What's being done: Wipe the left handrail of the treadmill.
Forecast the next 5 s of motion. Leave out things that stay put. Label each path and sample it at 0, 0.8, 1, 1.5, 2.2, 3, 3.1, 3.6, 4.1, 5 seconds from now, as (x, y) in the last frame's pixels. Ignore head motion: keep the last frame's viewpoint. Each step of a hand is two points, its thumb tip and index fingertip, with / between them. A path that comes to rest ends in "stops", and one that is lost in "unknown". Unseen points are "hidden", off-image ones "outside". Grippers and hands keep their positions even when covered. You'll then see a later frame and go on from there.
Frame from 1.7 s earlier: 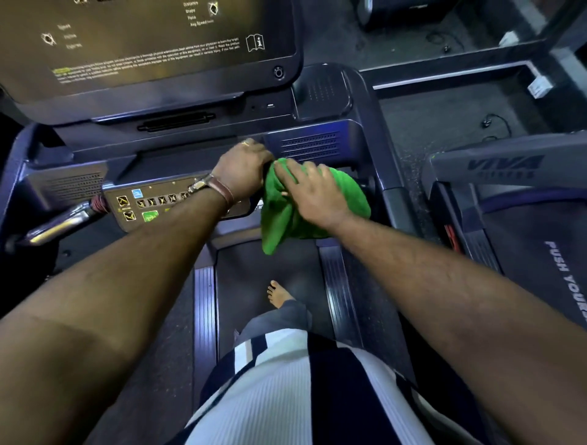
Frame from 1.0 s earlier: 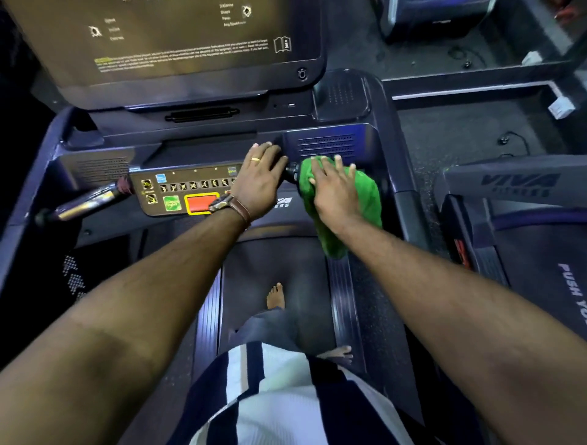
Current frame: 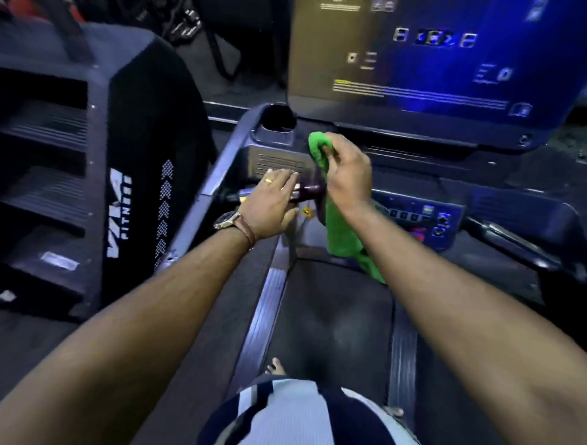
green microfiber rag: (341, 216) (297, 228) (286, 222) (259, 208) (286, 206) (286, 210) (279, 210) (247, 191) (260, 173) (261, 183)
left hand: (294, 212)/(293, 176) (228, 217)/(227, 186) (224, 216)/(225, 189) (218, 209)/(215, 181) (214, 206)/(213, 182) (212, 209)/(216, 185) (212, 209)/(216, 186) (213, 195)/(205, 176) (223, 155)/(221, 154) (227, 145)/(227, 149)
right hand: (325, 152)/(320, 140) (315, 195)/(323, 188) (253, 204)/(260, 186) (243, 196)/(254, 193) (286, 188)/(302, 192) (278, 191)/(280, 186) (265, 181)/(263, 182) (219, 159)/(217, 150) (244, 124)/(252, 108) (270, 139)/(291, 134)

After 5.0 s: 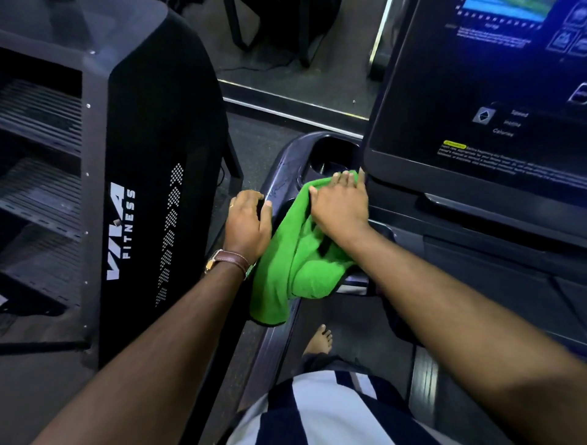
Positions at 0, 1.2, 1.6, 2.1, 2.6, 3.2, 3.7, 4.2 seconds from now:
green microfiber rag: (305, 246) (303, 219) (302, 218) (302, 222) (309, 203) (305, 194) (301, 196) (294, 198)
left hand: (267, 203)/(265, 204) (264, 201)/(263, 203) (263, 202)/(263, 204) (263, 204)/(263, 206) (261, 205)/(262, 206) (260, 210)/(260, 205) (256, 222)/(254, 216) (253, 244)/(242, 232)
right hand: (322, 191)/(347, 183) (299, 146)/(316, 161) (296, 147)/(320, 166) (294, 167)/(334, 165) (293, 147)/(328, 129) (276, 149)/(296, 135) (263, 168)/(277, 159) (257, 197)/(266, 189)

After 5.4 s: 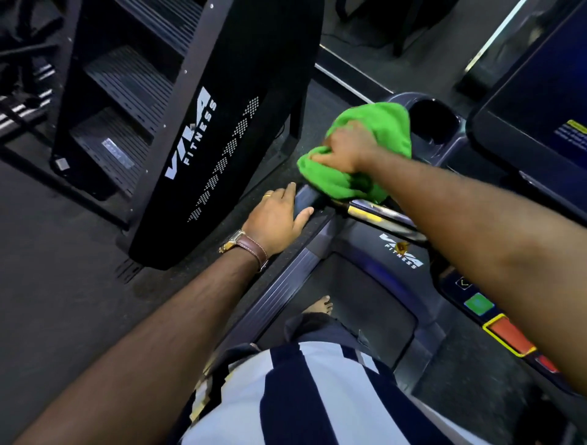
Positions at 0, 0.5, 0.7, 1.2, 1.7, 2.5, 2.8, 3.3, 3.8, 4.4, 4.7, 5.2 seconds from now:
green microfiber rag: (360, 152) (361, 145) (352, 166) (356, 169) (333, 222) (320, 196) (296, 221) (288, 248) (281, 242) (261, 250) (254, 272) (239, 274)
left hand: (309, 209)/(290, 191) (291, 230)/(270, 205) (292, 231)/(271, 205) (290, 230)/(270, 204) (285, 238)/(270, 205) (261, 262)/(242, 230) (257, 267)/(235, 236) (246, 278)/(221, 255) (232, 300)/(195, 284) (204, 328)/(164, 311) (170, 362)/(130, 349) (169, 366)/(126, 357)
right hand: (309, 161)/(327, 154) (320, 150)/(333, 150) (300, 189)/(302, 181) (316, 161)/(369, 146) (295, 225)/(304, 214) (287, 197)/(292, 179) (268, 204)/(282, 197) (247, 229)/(265, 211) (229, 248)/(245, 234) (251, 288)/(223, 279) (215, 317)/(190, 289) (234, 311)/(194, 321)

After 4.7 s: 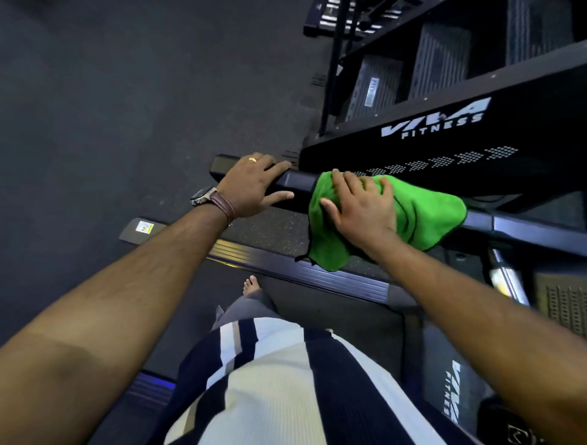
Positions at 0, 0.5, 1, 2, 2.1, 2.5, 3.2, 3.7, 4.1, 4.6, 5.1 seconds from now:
green microfiber rag: (381, 213) (373, 202) (371, 211) (334, 201) (321, 197) (300, 192) (254, 191) (275, 185) (274, 181) (283, 202) (286, 198)
left hand: (290, 191)/(283, 163) (286, 192)/(278, 164) (280, 186)/(278, 162) (216, 149)/(231, 152) (197, 146)/(229, 151) (176, 159)/(225, 158) (164, 172)/(183, 173) (181, 159)/(201, 161) (200, 163)/(217, 172) (223, 165)/(223, 162) (225, 172)/(221, 162)
right hand: (332, 203)/(341, 175) (339, 218)/(323, 189) (333, 227)/(307, 218) (277, 174)/(296, 168) (261, 166)/(283, 169) (239, 184)/(246, 152) (206, 159)/(209, 176) (241, 193)/(217, 160) (235, 199)/(221, 174) (255, 188)/(254, 158) (244, 166)/(254, 185)

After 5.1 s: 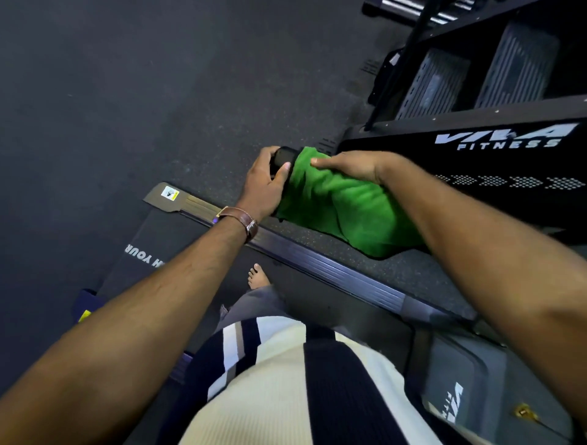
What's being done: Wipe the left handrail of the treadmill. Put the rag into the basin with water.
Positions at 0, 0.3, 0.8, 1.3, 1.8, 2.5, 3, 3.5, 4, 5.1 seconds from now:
green microfiber rag: (347, 206) (362, 200) (455, 247) (470, 253) (380, 236) (292, 220) (380, 246) (380, 235) (362, 162) outside
left hand: (285, 166)/(281, 155) (286, 167)/(282, 151) (359, 184)/(362, 177) (383, 195)/(382, 183) (373, 199)/(387, 183) (365, 196)/(384, 181) (365, 194)/(387, 182) (363, 193)/(378, 181) (284, 107)/(287, 93) outside
right hand: (309, 164)/(312, 185) (303, 178)/(327, 164) (399, 211)/(430, 209) (459, 233)/(508, 243) unknown

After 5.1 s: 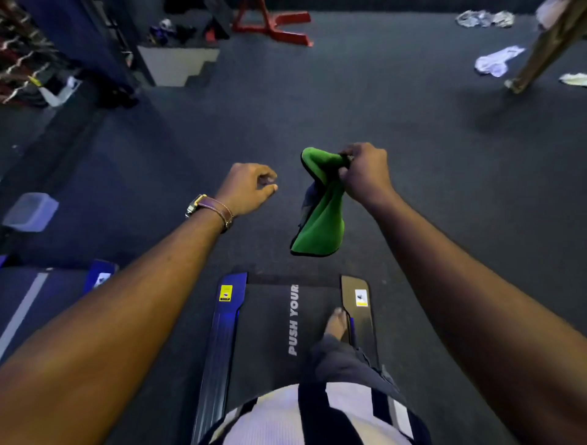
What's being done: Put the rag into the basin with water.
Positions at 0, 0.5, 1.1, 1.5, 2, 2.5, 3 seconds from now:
green microfiber rag: (322, 204) (267, 63) (155, 26) (93, 16) (4, 44) outside outside
left hand: (272, 181)/(272, 174) (219, 72)/(215, 68) (111, 14)/(107, 12) (59, 19)/(51, 17) outside outside outside
right hand: (346, 163)/(338, 157) (265, 26)/(254, 19) outside outside outside outside outside

